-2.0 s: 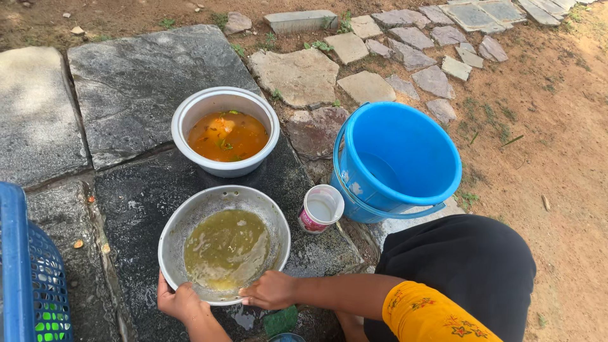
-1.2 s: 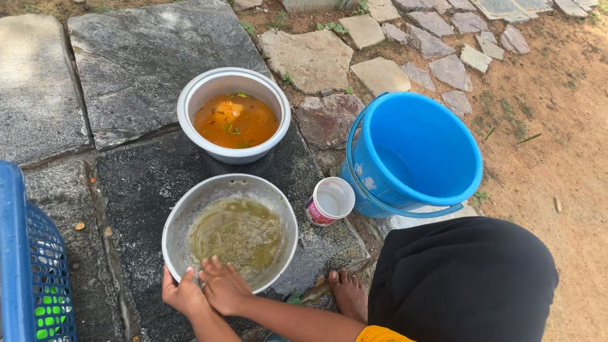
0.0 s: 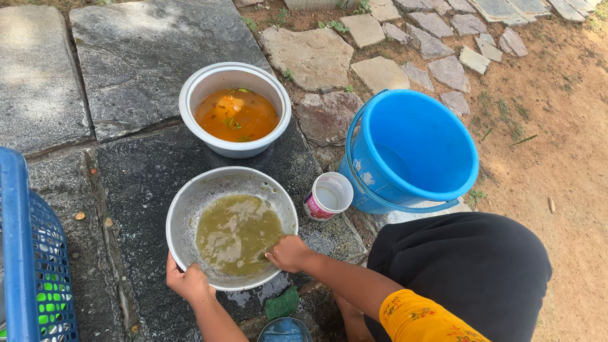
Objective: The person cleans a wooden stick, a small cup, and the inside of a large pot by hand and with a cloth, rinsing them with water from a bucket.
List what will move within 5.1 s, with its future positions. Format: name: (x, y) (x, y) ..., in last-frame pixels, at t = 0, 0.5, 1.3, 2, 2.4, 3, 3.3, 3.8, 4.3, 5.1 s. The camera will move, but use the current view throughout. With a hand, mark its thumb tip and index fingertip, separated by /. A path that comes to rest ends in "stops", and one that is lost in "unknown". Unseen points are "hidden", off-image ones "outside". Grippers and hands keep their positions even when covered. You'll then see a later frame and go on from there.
left hand: (197, 265)/(177, 241) (196, 267)/(177, 246) (195, 269)/(174, 246) (201, 267)/(175, 253) (202, 272)/(176, 256) (201, 277)/(175, 257) (201, 275)/(177, 257) (202, 279)/(178, 261) (203, 275)/(176, 258) (205, 274)/(177, 258)
right hand: (268, 257)/(281, 260) (222, 267)/(232, 254) (276, 229)/(265, 211) (272, 273)/(261, 266) (260, 284)/(248, 276) (277, 250)/(275, 246) (248, 262)/(255, 243) (274, 268)/(268, 263) (258, 275)/(256, 269) (244, 282)/(241, 273)

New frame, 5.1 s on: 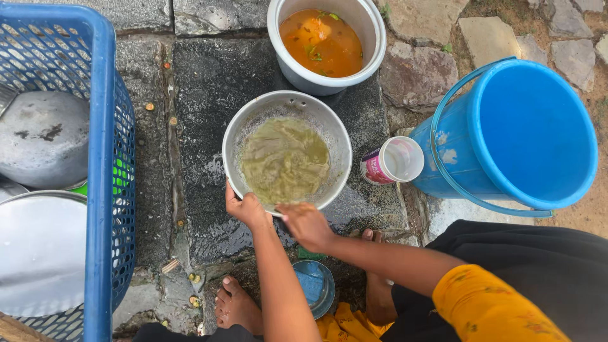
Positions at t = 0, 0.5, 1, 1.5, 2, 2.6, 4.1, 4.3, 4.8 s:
wide aluminium pan: (287, 154) (287, 155) (293, 157) (291, 160) (298, 161) stops
left hand: (254, 194)/(232, 170) (254, 193)/(232, 168) (256, 189)/(236, 166) (257, 191)/(235, 165) (260, 185)/(241, 159) (259, 186)/(240, 160) (260, 194)/(243, 168) stops
right hand: (288, 213)/(285, 205) (312, 188)/(319, 171) (328, 210)/(323, 197) (337, 182)/(335, 177) (331, 149)/(323, 132) (347, 179)/(344, 170) (282, 187)/(292, 175) (277, 160)/(287, 153) (283, 166)/(292, 161)

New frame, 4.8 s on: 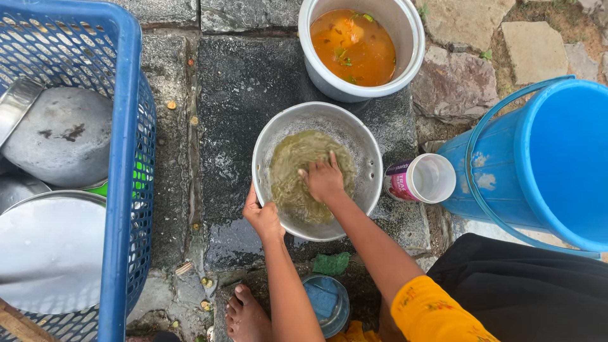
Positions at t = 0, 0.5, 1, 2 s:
wide aluminium pan: (317, 171) (320, 175) (315, 175) (275, 163)
left hand: (274, 204)/(258, 175) (274, 202)/(259, 175) (272, 204)/(255, 175) (259, 223)/(226, 205)
right hand: (300, 172)/(310, 166) (307, 190)/(312, 179) (298, 192)/(297, 182) (345, 158)/(339, 151)

